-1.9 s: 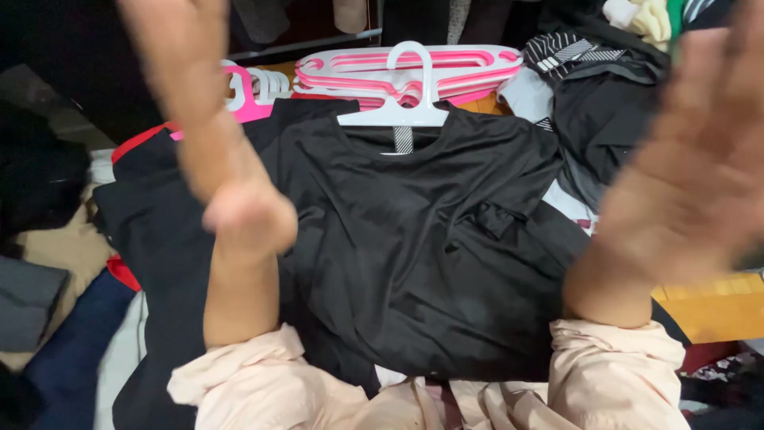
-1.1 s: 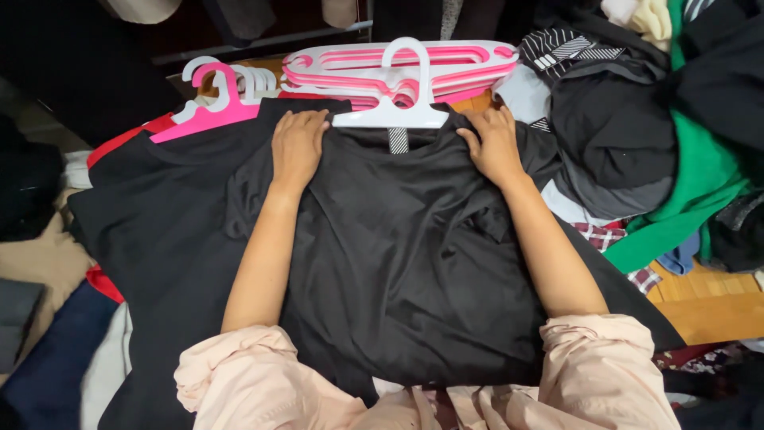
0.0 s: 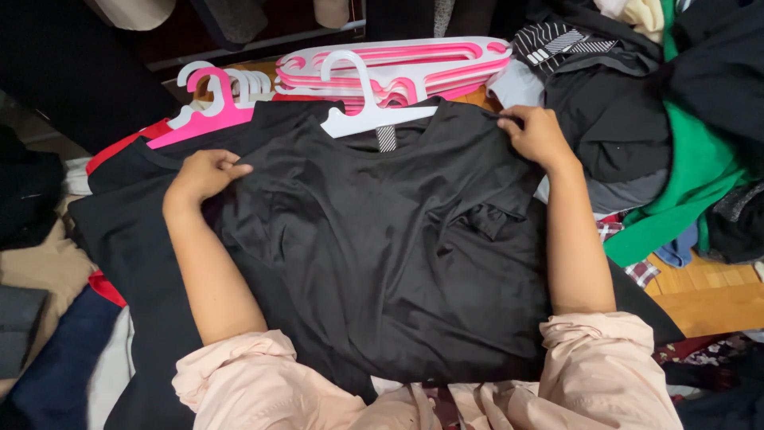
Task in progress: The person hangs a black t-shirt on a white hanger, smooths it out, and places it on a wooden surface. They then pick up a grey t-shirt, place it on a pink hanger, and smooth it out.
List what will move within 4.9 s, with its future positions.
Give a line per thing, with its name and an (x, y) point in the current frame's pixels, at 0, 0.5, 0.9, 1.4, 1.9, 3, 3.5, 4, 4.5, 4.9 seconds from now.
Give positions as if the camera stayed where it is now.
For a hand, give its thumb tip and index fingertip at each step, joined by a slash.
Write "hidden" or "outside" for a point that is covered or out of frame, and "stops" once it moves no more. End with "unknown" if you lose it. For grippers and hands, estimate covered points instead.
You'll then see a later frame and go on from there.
shiny black t-shirt: (388, 245) (379, 244) (374, 250) (376, 240) (375, 237) (378, 232) (351, 233) (304, 248) (266, 260) (246, 253)
white plastic hanger: (376, 115) (369, 118) (371, 119) (391, 86) (382, 86) (382, 83) (347, 81) (252, 107) (156, 144) (136, 136)
left hand: (248, 171)/(241, 166) (240, 162)/(237, 166) (231, 163)/(233, 163) (275, 130)/(256, 121) (230, 105)/(237, 110) (235, 118)/(234, 120) (185, 112)/(184, 113) (82, 134)/(84, 135) (30, 166)/(31, 170) (28, 150)/(22, 153)
right hand: (500, 121)/(497, 113) (467, 113)/(466, 102) (405, 129)/(408, 110) (429, 97)/(436, 77) (461, 110)/(468, 93) (471, 106)/(486, 105) (456, 72)/(468, 88) (382, 83)/(403, 97) (308, 113)/(338, 125) (279, 123)/(310, 127)

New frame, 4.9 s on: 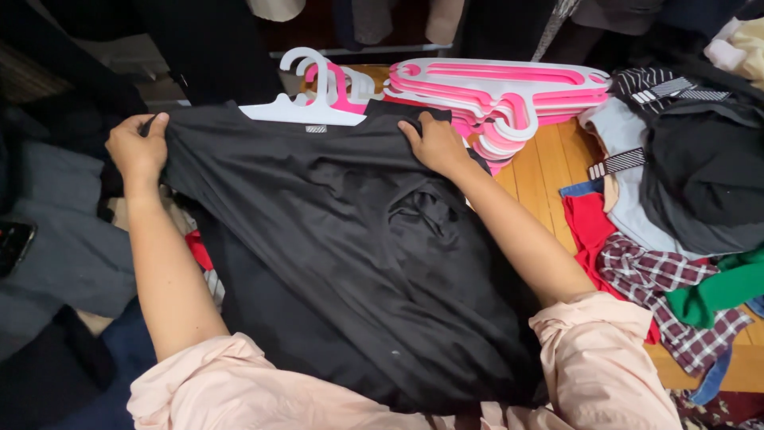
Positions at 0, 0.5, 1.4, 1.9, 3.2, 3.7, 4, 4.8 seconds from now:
shiny black t-shirt: (340, 239) (342, 224) (364, 245) (382, 240) (386, 193) (387, 190) (385, 178) (380, 179)
white plastic hanger: (310, 111) (321, 103) (325, 122) stops
left hand: (163, 113)/(155, 115) (198, 111)/(192, 115) (234, 199)/(232, 217) (226, 170)/(230, 170) (284, 175)/(276, 179) (281, 168)/(279, 165) (241, 155)/(225, 152) (271, 191)/(266, 183)
right hand: (400, 123)/(421, 131) (402, 111)/(427, 110) (467, 204)/(473, 198) (485, 192)/(487, 187) (491, 174)/(509, 168) (528, 139)/(531, 138) (564, 99)/(565, 100) (530, 183)/(534, 179)

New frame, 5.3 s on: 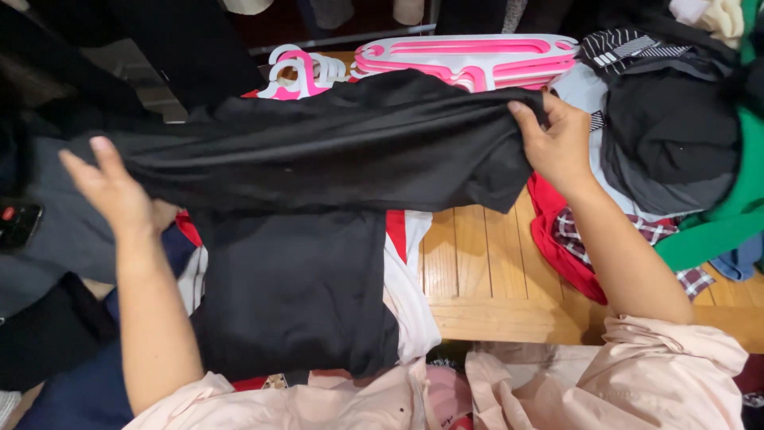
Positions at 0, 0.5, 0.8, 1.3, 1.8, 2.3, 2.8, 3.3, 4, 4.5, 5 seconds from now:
shiny black t-shirt: (334, 149) (289, 267) (280, 271) (310, 255) (329, 234) (305, 209) (318, 196) (318, 208) (275, 222) (291, 223) (300, 212)
left hand: (97, 145)/(62, 152) outside (24, 304)/outside (144, 252)/(148, 241) (382, 157)/(386, 152) (411, 115)/(409, 97) (471, 165)/(457, 159) (462, 211)/(470, 200) (362, 236)/(345, 247) (354, 154)/(341, 147) (271, 126)/(251, 108)
right hand: (515, 103)/(518, 113) (445, 294)/(477, 293) (406, 369)/(450, 354) (408, 260)/(415, 259) (408, 194)/(411, 164) (501, 172)/(500, 179) (497, 186)/(496, 183) (494, 158)/(488, 170) (320, 156)/(320, 158) (354, 155)/(347, 146) (360, 128)/(367, 109)

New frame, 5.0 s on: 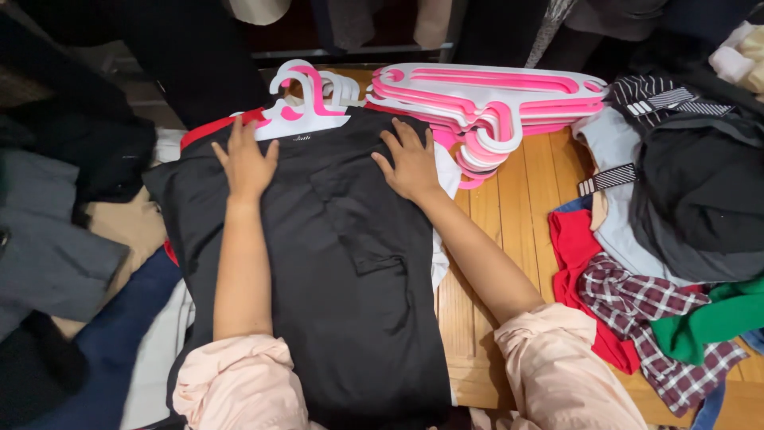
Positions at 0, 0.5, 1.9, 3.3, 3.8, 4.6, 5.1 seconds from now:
shiny black t-shirt: (310, 257) (316, 241) (239, 215) stops
white plastic hanger: (304, 122) (323, 103) (315, 107) stops
left hand: (276, 144)/(255, 124) (286, 114)/(280, 95) (420, 180)/(427, 158) outside outside outside/(745, 91) (576, 78)/(572, 65)
right hand: (373, 155)/(381, 135) (383, 141)/(395, 125) (480, 231)/(480, 207) outside outside outside (632, 282)/(641, 278)

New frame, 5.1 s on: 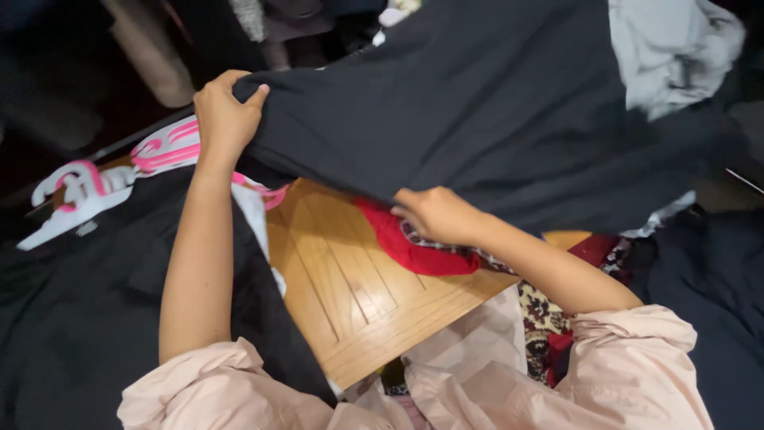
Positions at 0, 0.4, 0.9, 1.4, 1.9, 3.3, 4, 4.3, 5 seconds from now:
dark grey t-shirt: (477, 131) (370, 212) (310, 284) (309, 307) (310, 299) (311, 295) (305, 298) (299, 299) (300, 304)
left hand: (264, 86)/(255, 77) (161, 174)/(151, 159) (130, 264)/(131, 251) (194, 240)/(189, 235) (157, 253)/(140, 248) (134, 231)/(117, 226) (228, 220)/(226, 220) (204, 217)/(206, 212) (217, 224)/(214, 205)
right hand: (398, 213)/(402, 206) (280, 316)/(299, 310) (217, 399)/(242, 392) (267, 193)/(268, 189) (320, 186)/(320, 179) (327, 171)/(325, 164) (256, 215)/(258, 212) (250, 209)/(234, 209) (247, 231)/(233, 233)

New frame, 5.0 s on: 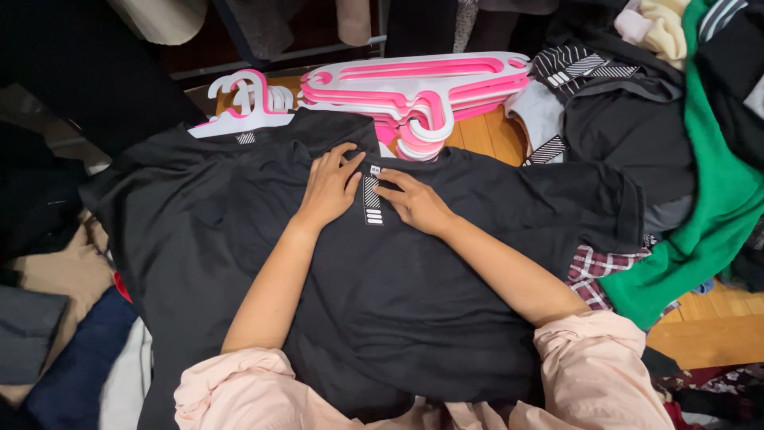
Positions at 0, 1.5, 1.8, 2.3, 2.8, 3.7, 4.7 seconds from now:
left hand: (359, 175)/(363, 156) (305, 164)/(306, 156) (285, 168)/(283, 160) (283, 151)/(287, 158) (284, 152)/(281, 148) (300, 163)/(298, 133) (308, 153)/(301, 131)
right hand: (387, 194)/(374, 190) (442, 171)/(454, 156) (455, 167)/(462, 158) (485, 144)/(480, 153) (487, 140)/(501, 135) (467, 159)/(472, 131) (457, 155)/(461, 146)

